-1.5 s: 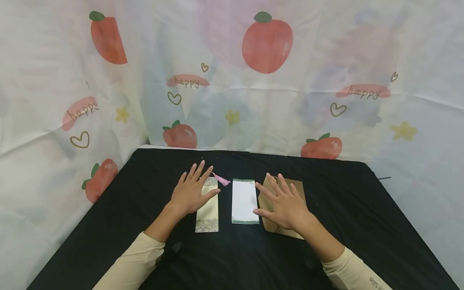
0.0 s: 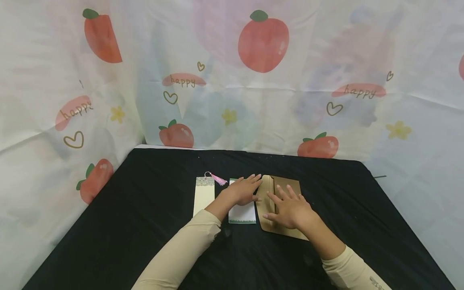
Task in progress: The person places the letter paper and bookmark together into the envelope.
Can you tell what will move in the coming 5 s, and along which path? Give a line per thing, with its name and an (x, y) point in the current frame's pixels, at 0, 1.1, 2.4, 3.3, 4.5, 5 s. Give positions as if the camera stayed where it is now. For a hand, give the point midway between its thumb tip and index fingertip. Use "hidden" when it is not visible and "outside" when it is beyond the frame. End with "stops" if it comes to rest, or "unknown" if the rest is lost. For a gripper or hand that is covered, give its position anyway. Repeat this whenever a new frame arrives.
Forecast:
left hand: (270, 189) (275, 199) (274, 198) (267, 198) (243, 193) (247, 199)
right hand: (273, 204) (275, 202) (280, 210) stops

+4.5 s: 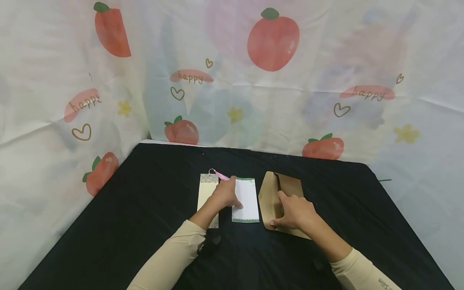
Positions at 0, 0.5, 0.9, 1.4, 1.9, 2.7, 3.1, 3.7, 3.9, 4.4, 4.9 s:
white letter paper with green border: (246, 200) (246, 199) (246, 197) (248, 190) (256, 190) (267, 191) (268, 191) (268, 195) (267, 196) (270, 195) (272, 195)
left hand: (247, 192) (251, 197) (251, 194) (254, 187) (262, 187) (271, 187) (272, 188) (271, 192) (270, 192) (274, 192) (275, 191)

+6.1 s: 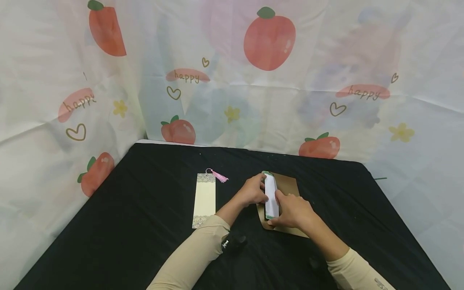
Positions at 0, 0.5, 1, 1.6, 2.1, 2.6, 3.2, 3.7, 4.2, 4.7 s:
left hand: (275, 188) (278, 189) (278, 190) (271, 188) (259, 188) (242, 188) (217, 188) (207, 189) (213, 193) (214, 193)

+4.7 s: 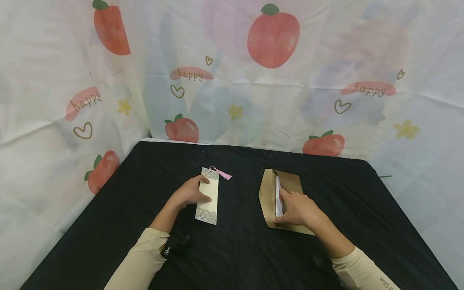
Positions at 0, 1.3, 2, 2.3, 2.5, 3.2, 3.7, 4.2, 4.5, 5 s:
cream bookmark with pink tassel: (208, 195) (200, 182) (205, 173) (208, 174) (211, 174) (222, 177) (231, 181) (239, 184) (245, 187) (254, 192)
left hand: (217, 191) (208, 177) (213, 168) (216, 168) (219, 168) (230, 171) (238, 174) (247, 178) (253, 180) (261, 185)

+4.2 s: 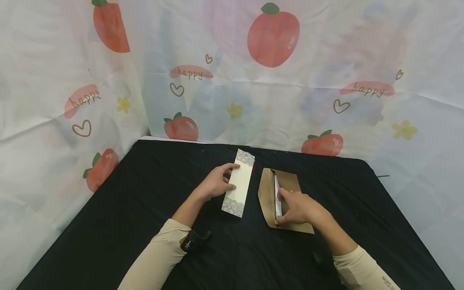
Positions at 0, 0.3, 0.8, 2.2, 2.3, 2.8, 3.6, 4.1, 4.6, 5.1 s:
cream bookmark with pink tassel: (239, 183) (244, 185) (252, 191) (266, 197) (266, 197) (267, 197) (271, 197) stops
left hand: (246, 177) (252, 179) (260, 184) (270, 190) (270, 190) (270, 191) (273, 190) (274, 190) stops

